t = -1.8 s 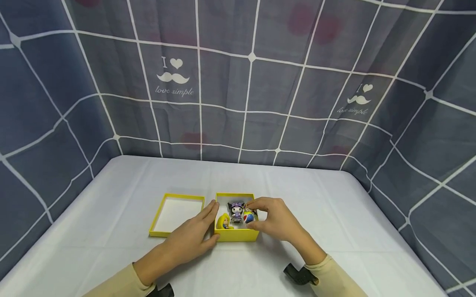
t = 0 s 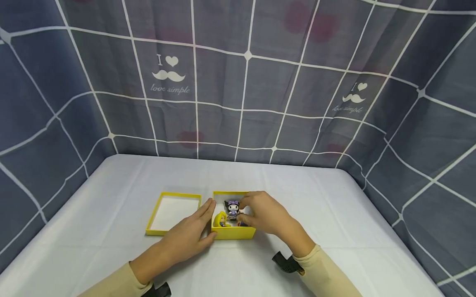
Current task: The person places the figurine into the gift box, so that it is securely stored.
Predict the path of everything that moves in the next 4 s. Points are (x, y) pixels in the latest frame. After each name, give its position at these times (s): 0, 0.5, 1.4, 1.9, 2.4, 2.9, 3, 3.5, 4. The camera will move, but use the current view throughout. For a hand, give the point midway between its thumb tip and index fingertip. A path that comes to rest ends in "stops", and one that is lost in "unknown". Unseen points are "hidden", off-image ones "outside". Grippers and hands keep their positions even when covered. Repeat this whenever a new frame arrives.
yellow gift box lid: (174, 214) (174, 214) (174, 214) (174, 214) (174, 213) (171, 217) (169, 217) (170, 204) (188, 187)
left hand: (213, 219) (200, 206) (165, 196) (151, 199) (154, 206) (154, 218) (152, 219) (147, 196) (162, 184)
right hand: (236, 218) (217, 220) (179, 219) (178, 221) (181, 224) (178, 226) (178, 225) (179, 215) (203, 195)

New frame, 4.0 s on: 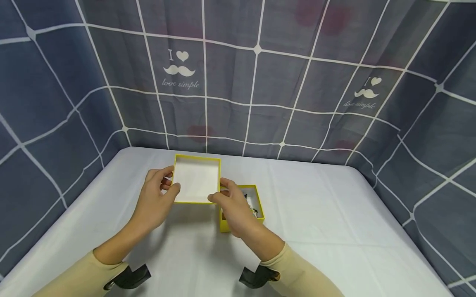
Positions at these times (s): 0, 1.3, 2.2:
yellow gift box lid: (196, 179) (233, 179) (242, 197)
left hand: (172, 176) (202, 178) (217, 214)
right hand: (211, 188) (255, 186) (263, 204)

